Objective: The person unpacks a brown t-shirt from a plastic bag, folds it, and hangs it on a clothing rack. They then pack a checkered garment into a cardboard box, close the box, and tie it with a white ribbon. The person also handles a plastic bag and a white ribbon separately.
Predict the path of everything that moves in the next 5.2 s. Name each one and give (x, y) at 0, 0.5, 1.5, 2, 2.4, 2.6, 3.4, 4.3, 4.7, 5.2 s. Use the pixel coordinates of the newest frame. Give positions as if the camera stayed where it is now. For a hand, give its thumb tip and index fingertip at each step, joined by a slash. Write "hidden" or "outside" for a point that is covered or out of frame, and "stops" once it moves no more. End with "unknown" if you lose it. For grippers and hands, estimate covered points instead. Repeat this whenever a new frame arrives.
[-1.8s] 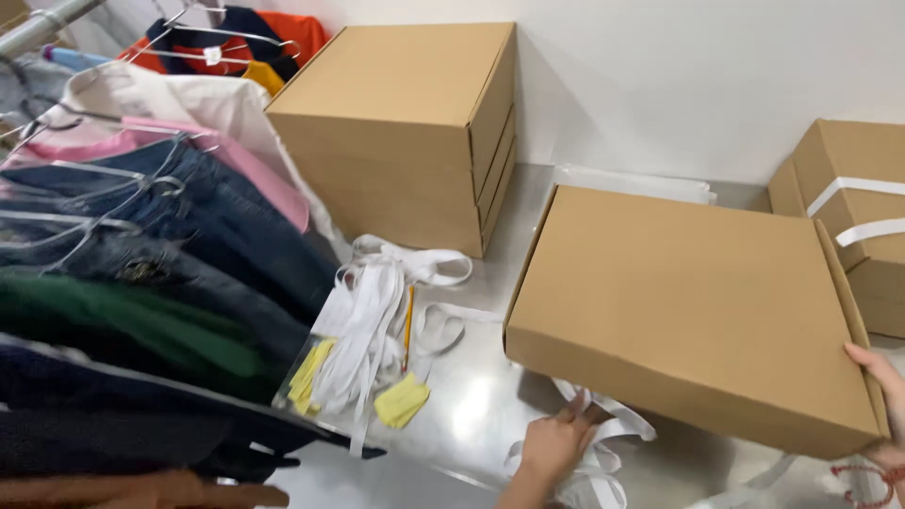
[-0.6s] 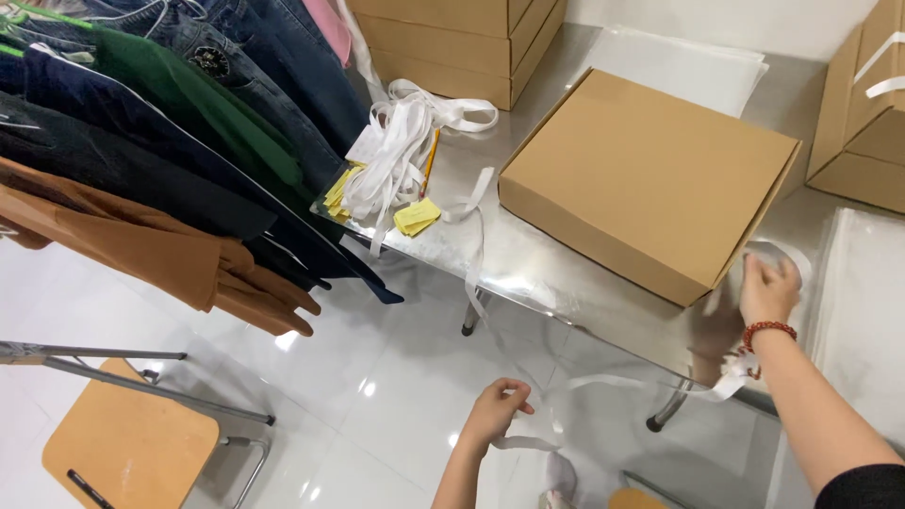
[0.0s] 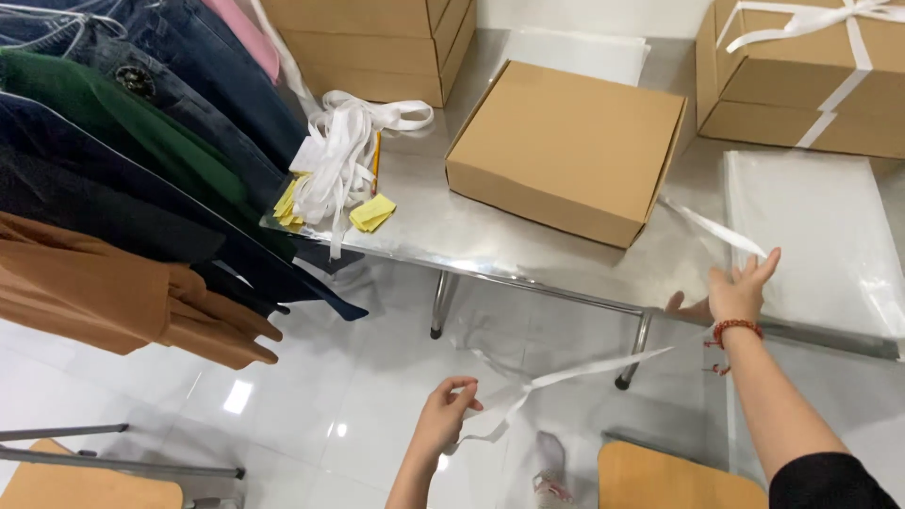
long white ribbon: (587, 370) (626, 357) (491, 315) (257, 389) (226, 368) (185, 337) (133, 367) (193, 434) (122, 425) (212, 360)
left hand: (474, 384)/(479, 382) (558, 306)/(563, 308) (439, 265)/(437, 231) (228, 404)/(223, 388) (121, 468)/(144, 485) (115, 457)/(120, 461) (145, 420)/(177, 412) (50, 375)/(130, 350) (47, 422)/(193, 339) (169, 391)/(227, 360)
right hand: (718, 277)/(783, 243) (683, 241)/(697, 218) (473, 274)/(452, 261) (285, 363)/(300, 369) (278, 308)/(288, 303) (318, 266)/(334, 269) unknown

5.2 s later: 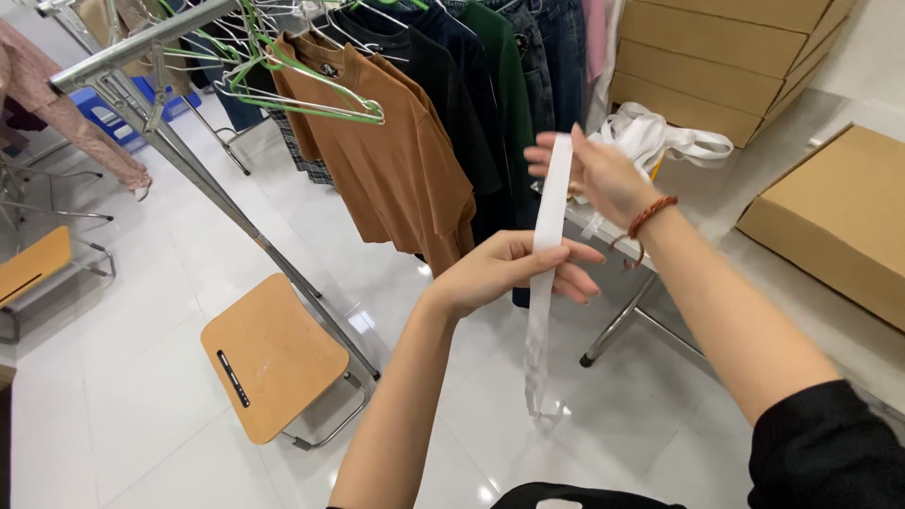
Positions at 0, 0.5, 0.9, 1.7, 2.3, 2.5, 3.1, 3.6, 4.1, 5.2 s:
long white ribbon: (547, 247) (468, 270) (472, 284) (574, 252) (555, 204) (562, 202) (542, 255) (468, 256) (467, 265) (562, 263)
left hand: (567, 245)/(592, 249) (405, 154)/(429, 143) (354, 204)/(373, 191) (548, 225)/(585, 204) (546, 302)/(566, 309) (547, 305)/(568, 311) (522, 269)/(533, 296) (456, 144)/(491, 163) (442, 164)/(459, 147) (516, 214)/(553, 231)
right hand: (577, 124)/(539, 136) (513, 305)/(498, 331) (553, 341)/(550, 363) (539, 173)/(524, 170) (593, 77)/(562, 74) (604, 74)/(570, 66) (597, 192)/(591, 191) (509, 309)/(494, 329) (469, 352)/(468, 345) (553, 214)/(539, 210)

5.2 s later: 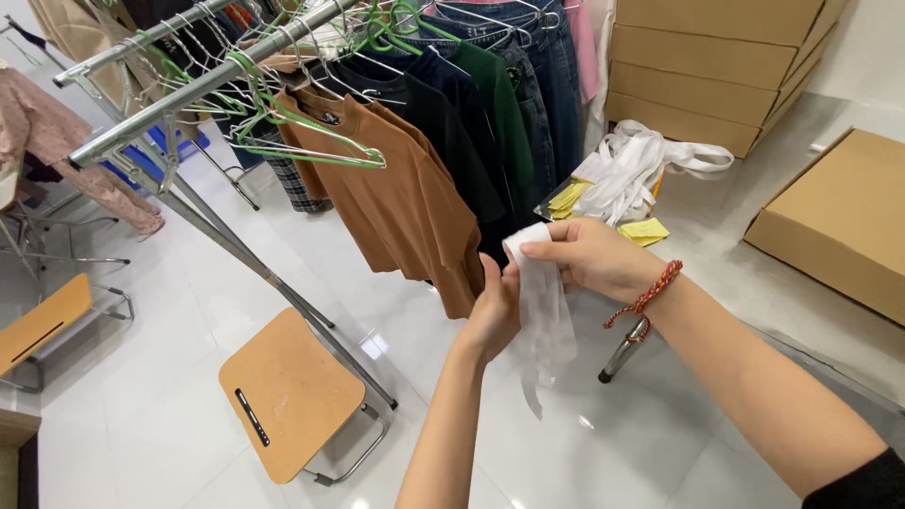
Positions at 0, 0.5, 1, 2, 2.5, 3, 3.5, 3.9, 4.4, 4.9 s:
brown cardboard box: (837, 219) (837, 219) (837, 219) (837, 219) (837, 219) (837, 219) (837, 219) (837, 219) outside (900, 285)
long white ribbon: (543, 300) (581, 245) (618, 194) (599, 203) (603, 201) (603, 201) hidden hidden hidden hidden
left hand: (494, 253)/(536, 264) (589, 337)/(597, 335) (575, 279)/(577, 293) (551, 237)/(539, 233) (542, 222)/(541, 224) (554, 218)/(552, 218) (625, 214)/(626, 205) (705, 268)/(707, 262) (768, 248)/(730, 257) (756, 253)/(724, 269)
right hand: (529, 253)/(517, 249) (598, 150)/(578, 149) (670, 118)/(657, 111) (646, 164)/(644, 169) (663, 157)/(660, 163) (657, 174)/(659, 177) (704, 230)/(701, 241) (873, 307)/(834, 335) outside/(861, 356) outside/(853, 354)

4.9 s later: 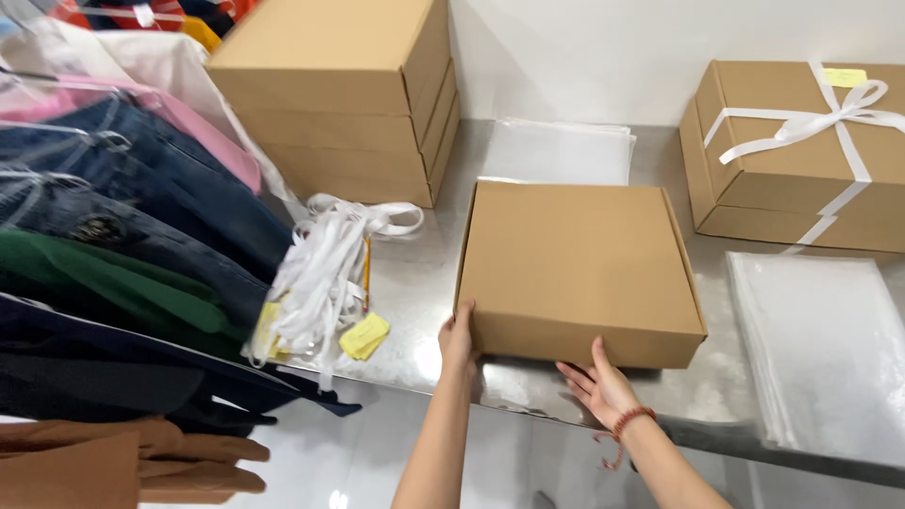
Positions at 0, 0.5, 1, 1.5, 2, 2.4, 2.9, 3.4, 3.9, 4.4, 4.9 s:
brown cardboard box: (577, 271) (513, 337) (502, 290) (497, 228) stops
clear plastic bag: hidden hidden (511, 314) (511, 314) (515, 304) (506, 267) (497, 252) (544, 353) (524, 389) (522, 378) (505, 381)
left hand: (468, 301)/(460, 314) (379, 384)/(402, 390) (386, 364)/(389, 357) (454, 319)/(441, 307) (436, 348)/(446, 298) (431, 296)/(393, 255) (413, 252)/(373, 205) (423, 399)/(392, 360) (459, 485)/(460, 487) (463, 484)/(464, 500) (406, 476)/(411, 503)
right hand: (599, 337)/(574, 348) (554, 409)/(550, 413) (535, 195)/(532, 195) (497, 166)/(491, 155) (602, 333)/(565, 282) (590, 272)/(590, 230) (618, 213)/(605, 181) (688, 343)/(673, 316) (553, 456)/(549, 453) (471, 473)/(467, 493) (533, 440)/(527, 468)

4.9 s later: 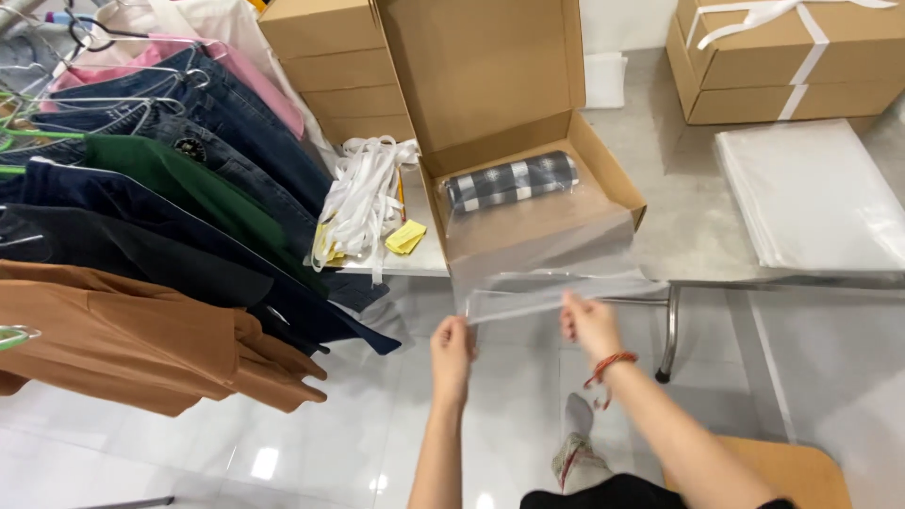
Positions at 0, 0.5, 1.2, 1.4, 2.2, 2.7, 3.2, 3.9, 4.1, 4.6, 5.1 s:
clear plastic bag: (537, 240) (546, 240) (569, 236) (564, 236) (560, 240) (589, 239) (578, 183) (548, 74) (539, 81) (532, 139) (545, 178)
black and white checkered garment: (511, 182) (511, 182) (511, 182) (511, 182) (511, 182) (534, 206) (536, 195) (525, 147) (531, 157) (628, 213) (744, 250)
left hand: (464, 318)/(471, 335) (453, 313)/(452, 328) (561, 301)/(551, 277) (541, 290)/(529, 292) (549, 272)/(542, 273) (489, 212)/(486, 218) (464, 200)/(468, 204) (431, 159)/(437, 177) (435, 165)/(436, 178) (408, 184)/(410, 183) (411, 207)/(408, 205)
right hand: (566, 292)/(563, 316) (674, 252)/(669, 274) (700, 234)/(694, 256) (710, 232)/(699, 260) (554, 273)/(557, 266) (551, 190)/(555, 218) (527, 174)/(555, 190) (520, 125)/(519, 125) (516, 140)/(516, 139) (607, 201)/(597, 204) (728, 233)/(744, 233)

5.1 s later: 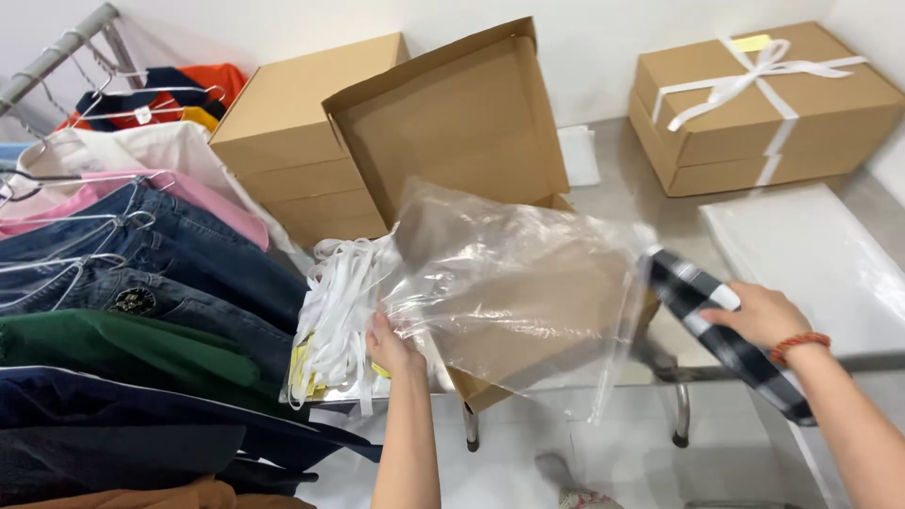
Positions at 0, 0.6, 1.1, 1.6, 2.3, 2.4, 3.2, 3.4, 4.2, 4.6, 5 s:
clear plastic bag: (516, 294) outside stops
black and white checkered garment: (724, 332) (507, 415) outside outside outside outside outside outside outside outside outside
left hand: (378, 314)/(374, 311) (537, 391)/(476, 350) outside/(346, 493) outside outside outside outside outside outside outside outside
right hand: (705, 313)/(719, 309) (516, 385)/(525, 325) (410, 483)/(389, 413) outside (287, 409)/(288, 430) (289, 403)/(276, 410) outside outside outside outside outside

